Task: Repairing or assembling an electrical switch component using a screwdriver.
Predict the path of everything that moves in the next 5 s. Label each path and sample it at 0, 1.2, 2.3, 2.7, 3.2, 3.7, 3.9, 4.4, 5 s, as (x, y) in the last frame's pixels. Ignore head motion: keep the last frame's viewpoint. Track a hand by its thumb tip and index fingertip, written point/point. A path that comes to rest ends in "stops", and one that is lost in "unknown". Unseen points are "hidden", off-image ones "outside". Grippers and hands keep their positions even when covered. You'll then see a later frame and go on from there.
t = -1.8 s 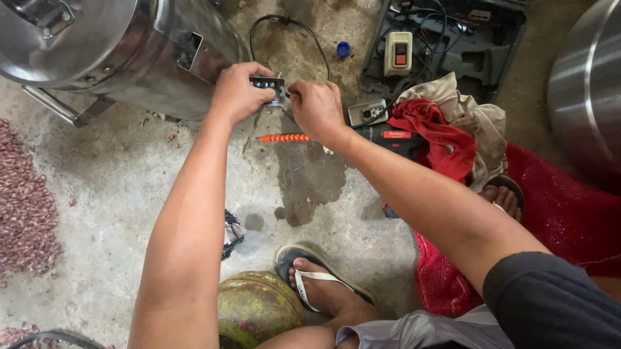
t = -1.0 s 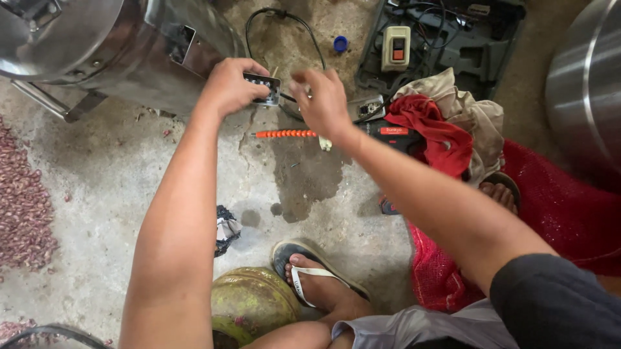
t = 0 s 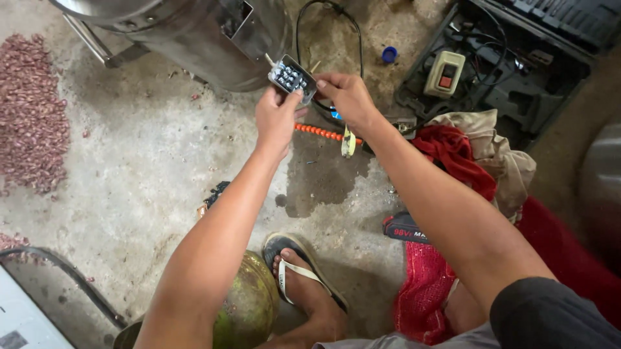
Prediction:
right hand: (318, 83)/(309, 78) (320, 105)/(323, 103) (316, 109)/(319, 106) (308, 110)/(315, 114) (308, 109)/(312, 111) (306, 105)/(310, 110) (307, 105)/(309, 109) (315, 123)/(319, 116) (288, 130)/(284, 111)

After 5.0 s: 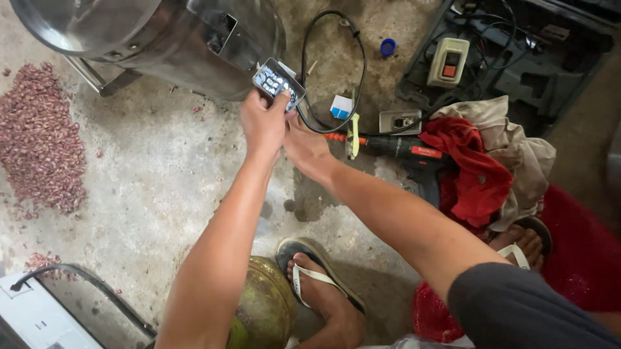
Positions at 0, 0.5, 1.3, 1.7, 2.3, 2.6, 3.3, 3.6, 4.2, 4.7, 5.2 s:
open metal electrical switch box: (278, 84) (277, 82) (277, 83) (277, 82) (276, 82) (276, 77) (271, 77) stops
yellow-green handled screwdriver: (354, 131) (354, 131) (354, 131) (354, 131) (354, 131) (354, 131) (345, 138) (335, 139) (263, 123) (287, 101) (287, 102)
left hand: (286, 90)/(283, 90) (285, 89)/(280, 85) (285, 90)/(281, 87) (285, 90)/(281, 85) (283, 89)/(280, 85) (285, 84)/(285, 81) (280, 82)/(279, 82) (283, 78)/(279, 77) (280, 78)/(281, 83) stops
right hand: (285, 136)/(280, 117) (280, 110)/(284, 111) (319, 94)/(323, 90) (313, 86)/(315, 81) (368, 53)/(365, 54) (364, 83)/(361, 90) (344, 110)/(355, 113) (343, 91)/(353, 90) (283, 79)/(287, 75) (349, 18)/(347, 12) (348, 26)/(341, 17)

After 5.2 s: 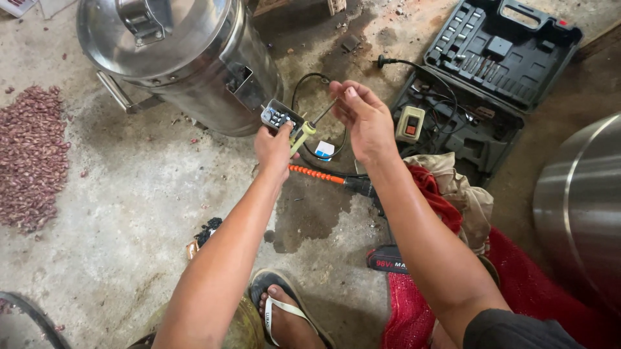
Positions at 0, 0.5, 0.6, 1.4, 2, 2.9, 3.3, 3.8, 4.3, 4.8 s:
yellow-green handled screwdriver: (307, 131) (303, 130) (302, 130) (303, 129) (302, 128) (295, 129) (293, 133) (297, 133) (331, 129) (316, 113)
right hand: (352, 92)/(348, 85) (349, 94)/(343, 88) (349, 94)/(344, 88) (349, 96)/(339, 89) (343, 99)/(334, 89) (296, 147)/(303, 138) (295, 143)/(302, 142) (328, 138)/(332, 135) (355, 128)/(361, 124) (345, 118)/(346, 108)

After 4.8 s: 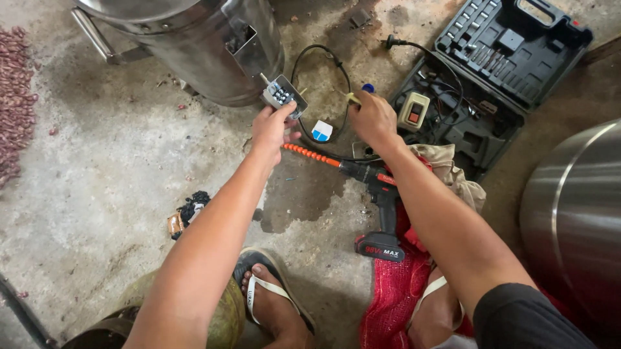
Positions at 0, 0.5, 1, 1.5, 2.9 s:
yellow-green handled screwdriver: (352, 98) (352, 99) (351, 102) (353, 104) (360, 108)
right hand: (354, 105)/(356, 95) (355, 105)/(358, 95) (352, 107)/(353, 98) (354, 110)/(357, 103) (361, 113)/(365, 104)

